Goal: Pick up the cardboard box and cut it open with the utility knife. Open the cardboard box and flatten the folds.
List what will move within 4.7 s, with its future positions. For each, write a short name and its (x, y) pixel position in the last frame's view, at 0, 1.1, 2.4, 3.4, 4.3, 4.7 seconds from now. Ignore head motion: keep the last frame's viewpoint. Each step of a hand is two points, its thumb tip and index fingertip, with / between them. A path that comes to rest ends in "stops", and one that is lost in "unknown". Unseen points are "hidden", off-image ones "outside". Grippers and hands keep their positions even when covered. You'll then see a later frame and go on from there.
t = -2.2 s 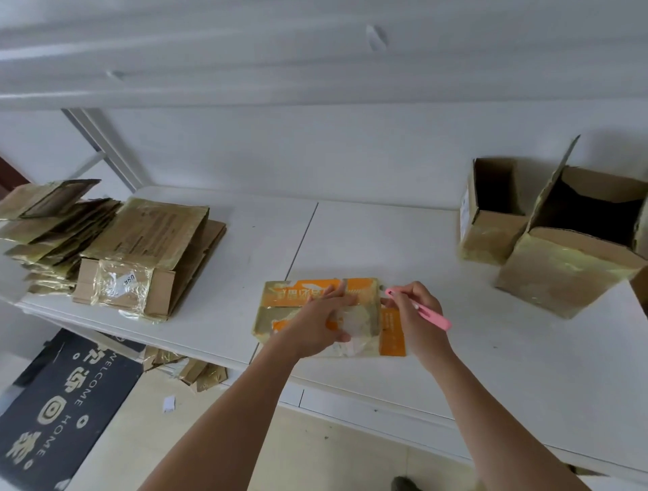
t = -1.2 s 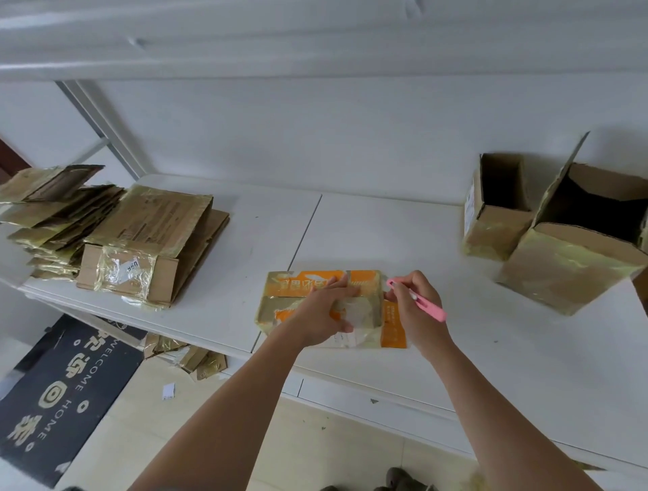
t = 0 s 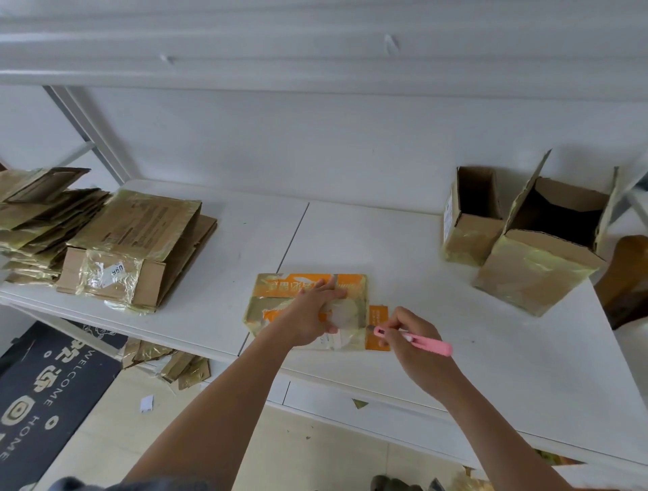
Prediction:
cardboard box with orange print: (314, 311) (288, 319) (296, 311) (297, 316) (303, 320) (295, 313)
pink utility knife: (411, 339) (422, 331) stops
left hand: (334, 328)/(344, 286) (287, 309)/(246, 288) (278, 319)/(242, 288) (262, 316)/(265, 297) (299, 290)/(310, 289) (277, 273)/(277, 263)
right hand: (382, 328)/(389, 338) (314, 313)/(313, 298) (339, 292)/(335, 297) (329, 324)/(337, 289) (323, 311)/(353, 269) (354, 297)/(344, 255)

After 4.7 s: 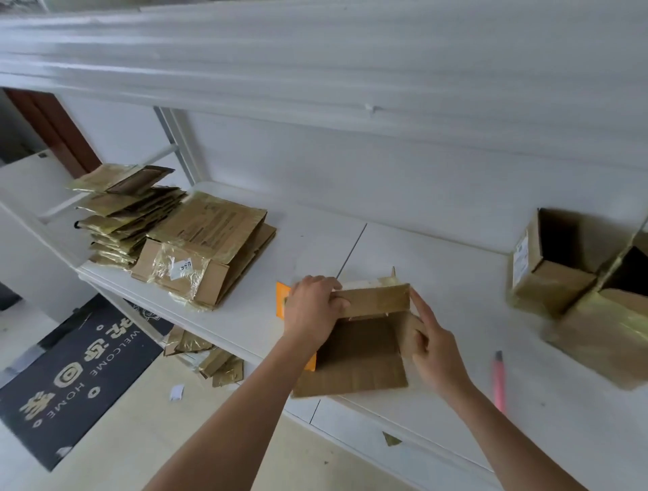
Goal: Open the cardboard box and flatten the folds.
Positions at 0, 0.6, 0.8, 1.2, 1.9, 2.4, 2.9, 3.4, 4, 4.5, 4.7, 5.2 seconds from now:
cardboard box with orange print: (354, 339) (364, 325) (353, 331) (334, 342) (336, 349) (338, 340) (273, 260) (206, 234) (215, 247) (205, 236) stops
left hand: (342, 295)/(342, 285) (297, 320)/(312, 301) (267, 348)/(295, 321) (298, 352)/(297, 314) (294, 357)/(292, 333) (283, 304)/(278, 304) (216, 279)/(206, 277) (175, 254)/(176, 233) (195, 275)/(203, 251) (215, 251)/(218, 233) (266, 270)/(265, 255) (405, 302)/(400, 286)
right hand: (416, 333)/(412, 287) (437, 317)/(430, 279) (437, 340)/(397, 330) (366, 354)/(362, 330) (358, 363)/(359, 337) (361, 358)/(362, 333) (285, 285)/(309, 250) (214, 251)/(229, 226) (211, 273)/(225, 257) (247, 260)/(252, 243) (299, 278)/(305, 261) (465, 321)/(477, 307)

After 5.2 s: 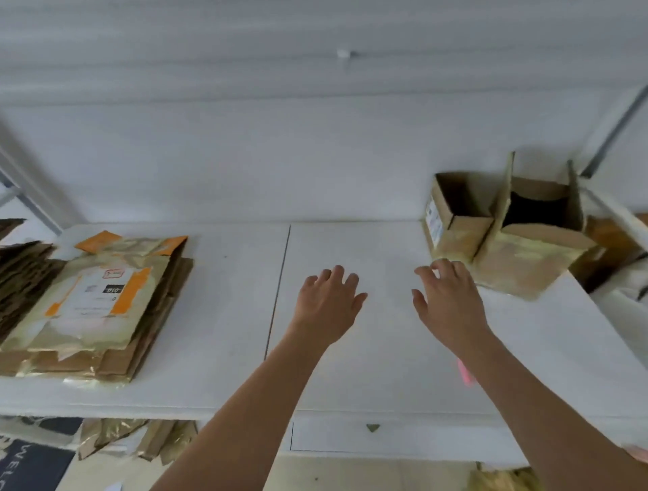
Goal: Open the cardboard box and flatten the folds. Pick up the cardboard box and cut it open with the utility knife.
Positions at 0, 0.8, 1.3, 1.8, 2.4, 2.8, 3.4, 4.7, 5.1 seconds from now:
pink utility knife: (465, 373) (465, 373) (465, 373) (465, 373) (450, 334) (435, 252) (411, 274) (484, 353) (521, 370)
small brown taped cardboard box with white label: (458, 219) (430, 204) (334, 304) (348, 326) (365, 324) (383, 321) (383, 322) (372, 318) (378, 317)
left hand: (362, 290)/(350, 276) (389, 271)/(374, 262) (294, 261)/(285, 253) (347, 277)/(329, 281) (373, 294)/(353, 265) (390, 294)/(359, 267) (380, 295)/(357, 269) (377, 296)/(356, 268) (389, 289)/(402, 269)
right hand: (417, 288)/(422, 273) (429, 240)/(428, 227) (390, 286)/(391, 276) (401, 352)/(404, 348) (450, 330)/(447, 324) (403, 250)/(406, 249) (390, 269)/(393, 272) (442, 340)/(463, 353) (493, 341)/(489, 344)

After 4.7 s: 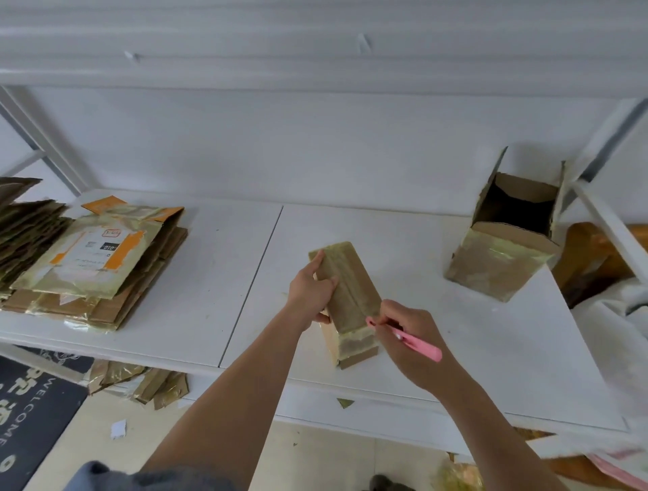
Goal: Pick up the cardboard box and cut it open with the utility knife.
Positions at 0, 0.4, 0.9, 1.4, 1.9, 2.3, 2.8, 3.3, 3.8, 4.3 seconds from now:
pink utility knife: (407, 339) (452, 359) (455, 310) (444, 313) (440, 309) (439, 307) (430, 329) (443, 342) (439, 343) (421, 300)
left hand: (333, 278)/(320, 251) (345, 273)/(363, 255) (354, 281)/(349, 258) (357, 303)/(355, 262) (356, 302)/(354, 261) (357, 301)/(355, 261) (353, 303)/(353, 263) (353, 304)/(353, 263) (352, 303)/(353, 262) (350, 302)/(351, 272)
right hand: (375, 323)/(389, 337) (416, 328)/(417, 332) (422, 283)/(423, 291) (408, 290)/(407, 295) (408, 288)/(406, 294) (407, 288)/(405, 295) (401, 308)/(403, 320) (407, 314)/(407, 328) (402, 315)/(404, 329) (400, 278)/(399, 285)

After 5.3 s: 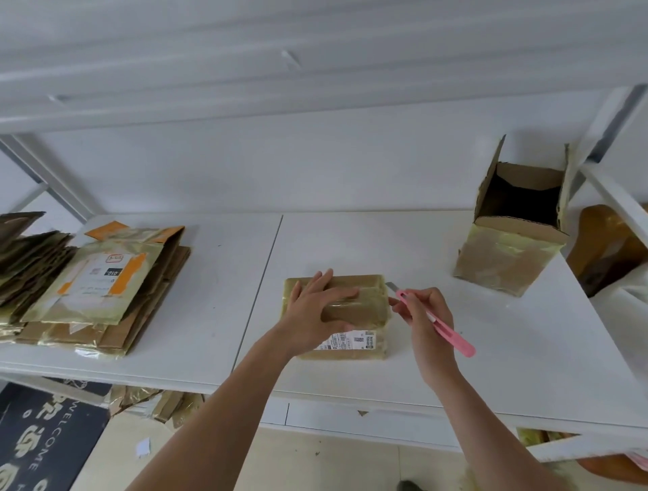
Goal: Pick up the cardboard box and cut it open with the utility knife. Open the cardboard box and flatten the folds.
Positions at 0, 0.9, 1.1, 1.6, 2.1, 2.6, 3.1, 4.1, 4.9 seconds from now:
pink utility knife: (432, 320) (436, 319) (436, 326) (439, 343) (435, 336) (441, 332) (443, 323) stops
small brown taped cardboard box with white label: (337, 316) (336, 317) (335, 316) (336, 317) (335, 315) (329, 309) (301, 326) (295, 327) (306, 322)
left hand: (352, 323)/(359, 284) (351, 322)/(359, 285) (350, 323)/(359, 287) (348, 323)/(358, 286) (345, 323)/(356, 286) (305, 317)/(345, 286) (287, 298)/(274, 290) (283, 309)/(262, 286) (303, 303)/(269, 288)
right hand: (407, 294)/(405, 302) (404, 299)/(407, 311) (405, 308)/(409, 320) (407, 323)/(412, 336) (403, 314)/(409, 329) (453, 334)/(446, 300) (306, 313)/(311, 286) (301, 301)/(312, 306) (317, 323)/(332, 292)

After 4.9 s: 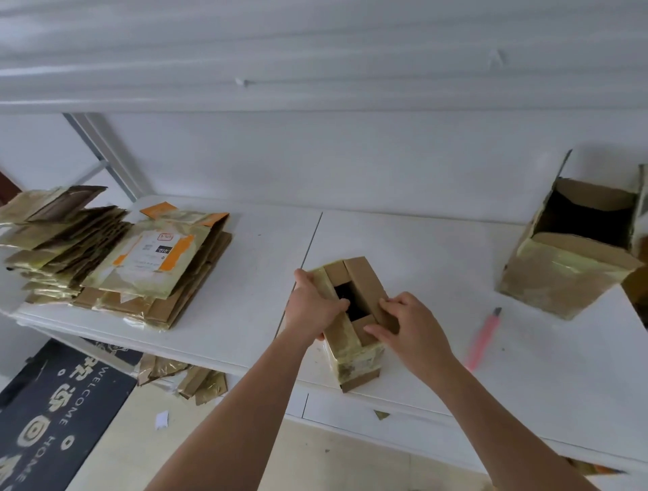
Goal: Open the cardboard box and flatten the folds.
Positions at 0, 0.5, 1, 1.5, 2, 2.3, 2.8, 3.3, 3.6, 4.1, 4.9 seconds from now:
small brown taped cardboard box with white label: (350, 319) (346, 308) (345, 293) (337, 324) (336, 346) (333, 342) (332, 334) (215, 263) (164, 259) (134, 250) (117, 239)
left hand: (349, 300)/(316, 282) (311, 301)/(302, 273) (322, 318)/(293, 299) (275, 343)/(291, 327) (322, 365)/(323, 333) (320, 366)/(316, 333) (299, 327)/(302, 321) (188, 286)/(182, 282) (141, 279)/(96, 266) (124, 274)/(123, 256) (161, 251)/(162, 241)
right hand: (363, 321)/(378, 293) (378, 305)/(390, 276) (389, 304)/(395, 255) (401, 336)/(356, 311) (358, 347)/(351, 322) (361, 355)/(360, 326) (364, 353)/(360, 327) (241, 280)/(269, 245) (204, 264)/(222, 234) (171, 262)/(182, 250) (192, 260)/(201, 243)

